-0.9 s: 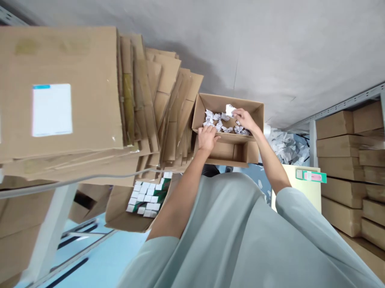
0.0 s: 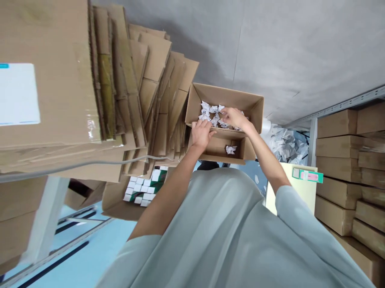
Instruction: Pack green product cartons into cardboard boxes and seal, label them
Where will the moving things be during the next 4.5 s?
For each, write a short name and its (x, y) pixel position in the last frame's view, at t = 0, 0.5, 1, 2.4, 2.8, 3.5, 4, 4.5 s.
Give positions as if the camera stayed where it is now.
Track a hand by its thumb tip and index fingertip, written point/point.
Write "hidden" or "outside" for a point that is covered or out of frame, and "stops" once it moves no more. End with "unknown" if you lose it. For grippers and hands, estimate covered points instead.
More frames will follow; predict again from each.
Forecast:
small cardboard box: (224, 148) (224, 148) (224, 148) (224, 148) (224, 148) (224, 148) (223, 159) (248, 206)
crumpled white paper ball: hidden hidden (233, 138) (217, 147) stops
crumpled white paper ball: hidden hidden hidden hidden (236, 146) (225, 146) stops
left hand: (214, 131)/(213, 129) (214, 132)/(213, 130) (215, 131)/(213, 129) (215, 130)/(213, 129) (215, 131)/(211, 130) (214, 130)/(209, 129) (219, 141)/(212, 119) (239, 187)/(244, 169)
right hand: (222, 121)/(221, 116) (224, 129)/(225, 125) (232, 143)/(231, 137) unknown

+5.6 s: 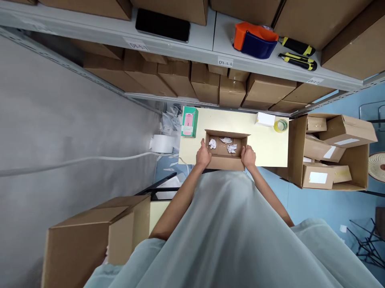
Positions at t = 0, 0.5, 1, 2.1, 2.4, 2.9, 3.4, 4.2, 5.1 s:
small cardboard box: (226, 150) (230, 147) (222, 149) (224, 148) (224, 148) (224, 148) (224, 148) (222, 146) (221, 159)
green product carton: (189, 122) (189, 122) (189, 122) (187, 120) (187, 119) (229, 150) (228, 145) (168, 220) (168, 220)
left hand: (207, 151)/(203, 140) (206, 146)/(204, 130) (205, 149)/(201, 139) unknown
right hand: (245, 147)/(244, 150) (250, 143)/(251, 147) (242, 146)/(243, 147) (189, 120)/(191, 110) (192, 127)/(190, 105) (237, 154)/(236, 138) (234, 150)/(235, 139) (239, 146)/(244, 139) (239, 149)/(239, 143)

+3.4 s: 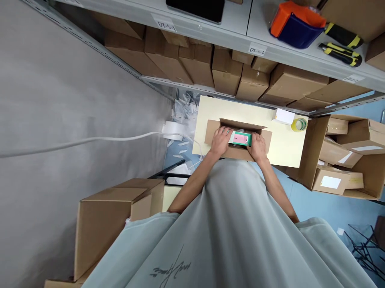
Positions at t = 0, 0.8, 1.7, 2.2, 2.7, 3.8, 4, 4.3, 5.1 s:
small cardboard box: (239, 141) (238, 140) (236, 152) (212, 184) (181, 220) (171, 216) (168, 221) stops
green product carton: (240, 138) (177, 203) stops
left hand: (226, 141)/(234, 130) (223, 136)/(219, 125) (213, 158)/(202, 149) (198, 206)/(180, 205) (178, 244)/(165, 245) (165, 237)/(158, 237) (156, 244)/(141, 257) (139, 248)/(113, 266) (136, 246)/(136, 244)
right hand: (249, 145)/(251, 134) (256, 142)/(261, 135) (255, 145)/(255, 138) (220, 169)/(215, 160) (182, 207)/(177, 200) (162, 207)/(161, 199) (160, 211)/(159, 201) (130, 223)/(133, 212) (121, 221)/(109, 216)

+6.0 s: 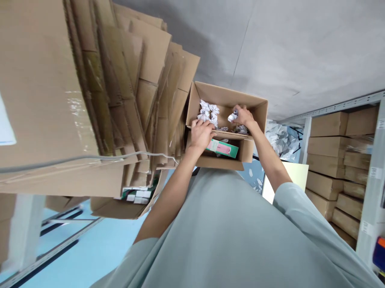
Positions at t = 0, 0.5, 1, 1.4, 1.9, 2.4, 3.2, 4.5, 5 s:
small cardboard box: (221, 152) (221, 152) (221, 152) (221, 152) (221, 152) (221, 152) (221, 152) (219, 154) (236, 189)
crumpled white paper ball: (233, 117) (234, 149) (214, 143) stops
crumpled white paper ball: hidden (243, 142) (242, 147) (225, 144) (231, 143) stops
crumpled white paper ball: hidden (231, 123) (231, 123) (231, 123) (231, 123) (232, 124) (228, 152) (237, 169) (237, 169)
left hand: (215, 133)/(215, 131) (217, 133)/(215, 131) (218, 133)/(216, 130) (217, 133)/(216, 131) (216, 133)/(215, 131) (216, 133)/(215, 131) (217, 133)/(215, 130) (199, 153)/(197, 151) (224, 177)/(225, 170)
right hand: (233, 123)/(234, 111) (233, 153)/(239, 140) (232, 154)/(239, 143) (217, 156)/(219, 146) (236, 121)/(237, 113) (229, 130)/(229, 123) (226, 159)/(228, 146) (239, 157)/(243, 147) (253, 200)/(259, 194)

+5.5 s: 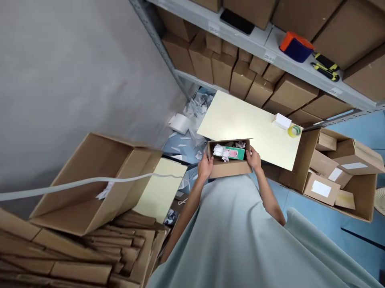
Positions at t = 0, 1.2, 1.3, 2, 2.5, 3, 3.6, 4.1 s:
small cardboard box: (229, 158) (248, 124) (249, 123) stops
left hand: (212, 158)/(207, 151) (232, 117)/(225, 108) (232, 116)/(226, 107) (235, 124)/(237, 115) (242, 118)/(244, 110) (242, 117)/(241, 113) stops
right hand: (248, 151)/(249, 146) (268, 134)/(276, 134) (271, 134)/(278, 134) (256, 140)/(259, 133) (262, 128)/(267, 123) (262, 125)/(265, 126) stops

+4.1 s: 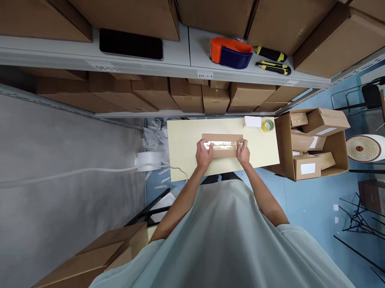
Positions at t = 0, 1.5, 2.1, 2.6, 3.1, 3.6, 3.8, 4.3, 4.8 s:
orange and blue tape dispenser: (231, 53) (231, 53) (224, 51) (226, 94) (222, 140) (222, 145) (225, 148) (225, 161) (234, 164)
left hand: (211, 144)/(208, 142) (209, 139)/(204, 138) (226, 68)/(220, 52) (218, 100)/(202, 82) (200, 136)/(197, 129) (203, 143)/(207, 145) (209, 145)/(214, 147) (209, 156)/(211, 157) (200, 155)/(199, 156)
right hand: (240, 142)/(239, 143) (238, 137)/(237, 136) (225, 61)/(231, 52) (229, 104)/(230, 101) (224, 152)/(227, 148) (225, 156)/(230, 154) (226, 159)/(230, 156) (228, 169)/(235, 165) (235, 172)/(242, 169)

